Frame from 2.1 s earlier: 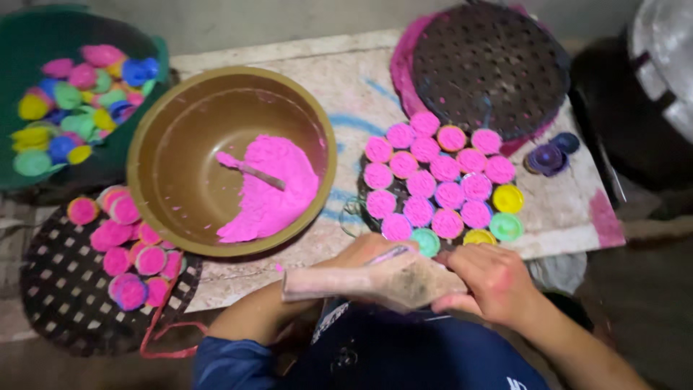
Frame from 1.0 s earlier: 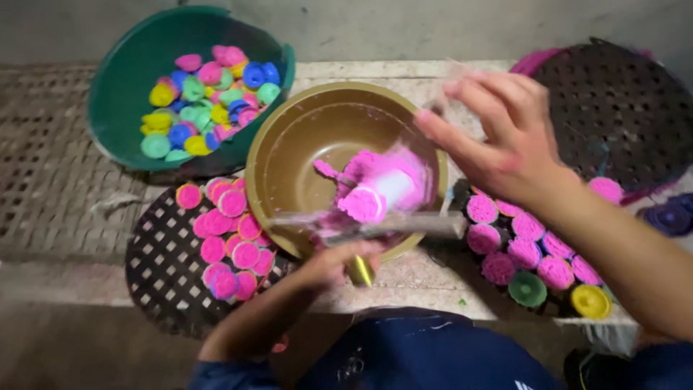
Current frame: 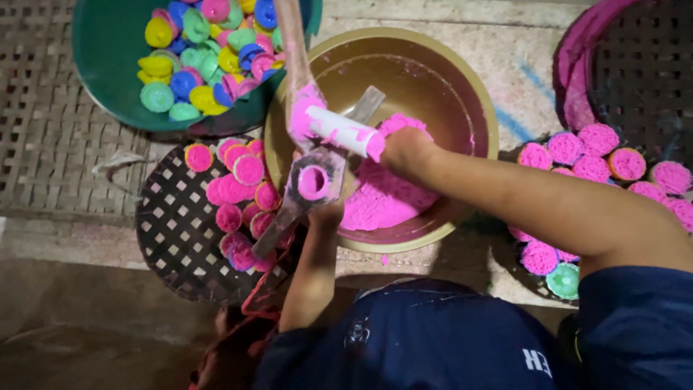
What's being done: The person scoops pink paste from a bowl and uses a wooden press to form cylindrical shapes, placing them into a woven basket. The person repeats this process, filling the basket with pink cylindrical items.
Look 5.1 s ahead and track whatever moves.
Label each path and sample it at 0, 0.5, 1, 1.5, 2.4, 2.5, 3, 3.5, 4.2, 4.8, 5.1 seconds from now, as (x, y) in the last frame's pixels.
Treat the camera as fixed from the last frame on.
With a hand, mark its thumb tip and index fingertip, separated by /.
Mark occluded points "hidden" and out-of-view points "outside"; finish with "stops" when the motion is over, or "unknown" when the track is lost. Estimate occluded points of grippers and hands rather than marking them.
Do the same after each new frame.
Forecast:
wooden lever press with white plunger and brass nozzle: (312, 154) (316, 149) (363, 171) (381, 169) (392, 180) (369, 157) (380, 164) (341, 130) (328, 106) (568, 285) (567, 314)
thin wooden spatula: hidden hidden (452, 175) (432, 180) (425, 189) (427, 176) (410, 176) (392, 179) (389, 194) (396, 188) (396, 188)
left hand: (350, 165)/(329, 144) (356, 168)/(329, 142) (384, 206)/(371, 151) (406, 183)/(402, 170) (421, 180)/(420, 132) (384, 167)/(369, 141) (396, 155)/(381, 135) (375, 126)/(356, 99) (354, 152)/(353, 142) (532, 290)/(537, 253) (547, 330)/(566, 297)
right hand: (402, 158)/(395, 153) (400, 203)/(406, 201) (511, 197)/(487, 185) (515, 226)/(492, 193) (467, 235)/(460, 213) (526, 230)/(511, 201) (453, 215)/(444, 192) (426, 215)/(411, 181) (430, 230)/(429, 182) outside (617, 365)/outside

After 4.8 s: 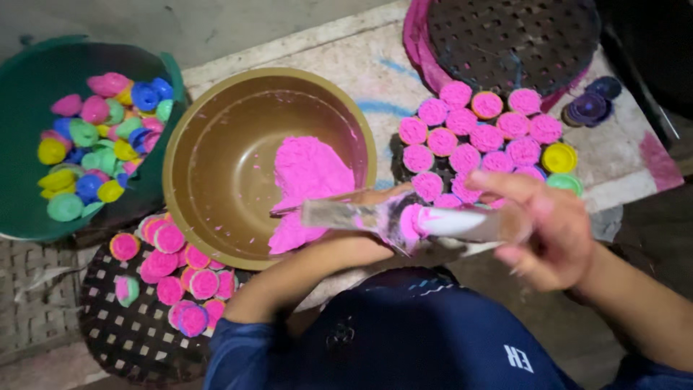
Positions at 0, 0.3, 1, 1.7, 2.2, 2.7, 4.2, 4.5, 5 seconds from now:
wooden lever press with white plunger and brass nozzle: (424, 222) (437, 247) (457, 185) (472, 153) (523, 128) (613, 128) outside outside outside
small mint-green plastic mold: (127, 289) (127, 289) (127, 289) (118, 306) (141, 189) (306, 143) hidden hidden (496, 218)
left hand: (425, 240)/(419, 207) (447, 267)/(453, 233) (254, 224)/(211, 196) (115, 307)/(121, 312) (155, 206)/(137, 210) (305, 153)/(297, 137) (533, 216)/(534, 205) (523, 218)/(527, 212) (569, 246)/(547, 188)
right hand: (511, 243)/(544, 168) (470, 269)/(474, 230) (484, 261)/(472, 222) (476, 227)/(469, 190) (513, 199)/(511, 161) (592, 202)/(589, 169) (672, 199)/(660, 164) outside/(690, 185) (692, 233)/(690, 194)

